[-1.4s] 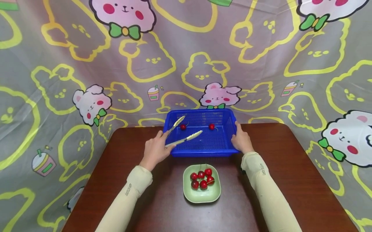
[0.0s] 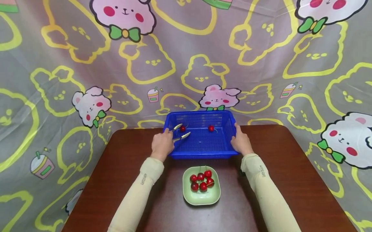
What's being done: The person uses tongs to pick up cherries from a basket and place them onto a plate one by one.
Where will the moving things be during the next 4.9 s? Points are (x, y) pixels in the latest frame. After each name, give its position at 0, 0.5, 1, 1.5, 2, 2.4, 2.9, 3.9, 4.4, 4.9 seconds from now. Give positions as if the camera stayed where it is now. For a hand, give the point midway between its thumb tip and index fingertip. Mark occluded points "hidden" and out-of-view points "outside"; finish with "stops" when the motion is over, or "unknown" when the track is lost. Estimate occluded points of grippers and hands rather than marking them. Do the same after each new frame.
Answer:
metal tongs with cream tips: (174, 136) (174, 136) (175, 136) (175, 136) (175, 136) (175, 137) (173, 142) (169, 161) (171, 174) (176, 187)
red cherry: (183, 129) (183, 129) (184, 130) (184, 130) (187, 129) (191, 127) (194, 128) (196, 144) (201, 160) (210, 177)
left hand: (171, 139) (171, 140) (171, 140) (171, 140) (172, 138) (174, 139) (173, 143) (167, 164) (167, 178) (174, 190)

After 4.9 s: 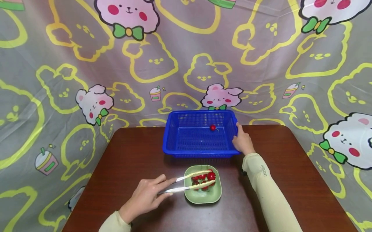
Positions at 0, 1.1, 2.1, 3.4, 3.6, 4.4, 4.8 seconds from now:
metal tongs with cream tips: (177, 185) (182, 195) (181, 194) (181, 158) (183, 148) (194, 131) (197, 131)
red cherry: (212, 176) (212, 191) stops
left hand: (176, 188) (179, 197) (179, 197) (178, 160) (181, 150) (193, 131) (196, 131)

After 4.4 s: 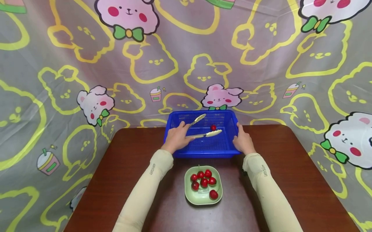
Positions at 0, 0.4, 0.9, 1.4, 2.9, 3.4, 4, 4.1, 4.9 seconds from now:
metal tongs with cream tips: (194, 131) (198, 131) (201, 131) (200, 133) (199, 131) (194, 131) (188, 139) (185, 142) (174, 164)
red cherry: (213, 128) (213, 128) (213, 128) (213, 127) (216, 123) (215, 121) (212, 126) (212, 128) (207, 147)
left hand: (193, 131) (196, 131) (199, 131) (198, 132) (196, 131) (192, 133) (185, 141) (184, 143) (171, 167)

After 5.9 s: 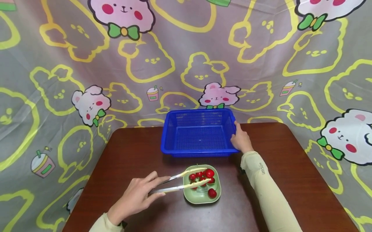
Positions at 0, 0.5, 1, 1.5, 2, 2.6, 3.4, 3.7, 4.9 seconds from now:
metal tongs with cream tips: (175, 183) (174, 189) (174, 191) (172, 192) (172, 192) (172, 193) (172, 185) (173, 182) (146, 141)
red cherry: (209, 173) (208, 182) (205, 186) (204, 188) stops
left hand: (168, 188) (167, 192) (167, 194) (166, 196) (166, 196) (165, 196) (166, 188) (166, 185) (140, 146)

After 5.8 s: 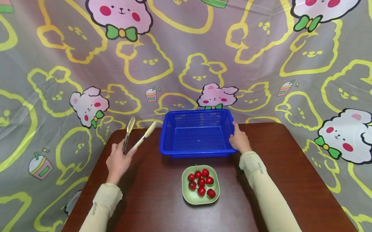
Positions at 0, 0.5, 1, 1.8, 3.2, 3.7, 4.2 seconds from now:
metal tongs with cream tips: (133, 140) (133, 142) (135, 144) (137, 149) (138, 151) stops
left hand: (129, 144) (129, 146) (130, 149) (133, 152) (135, 156) (135, 158) (135, 159)

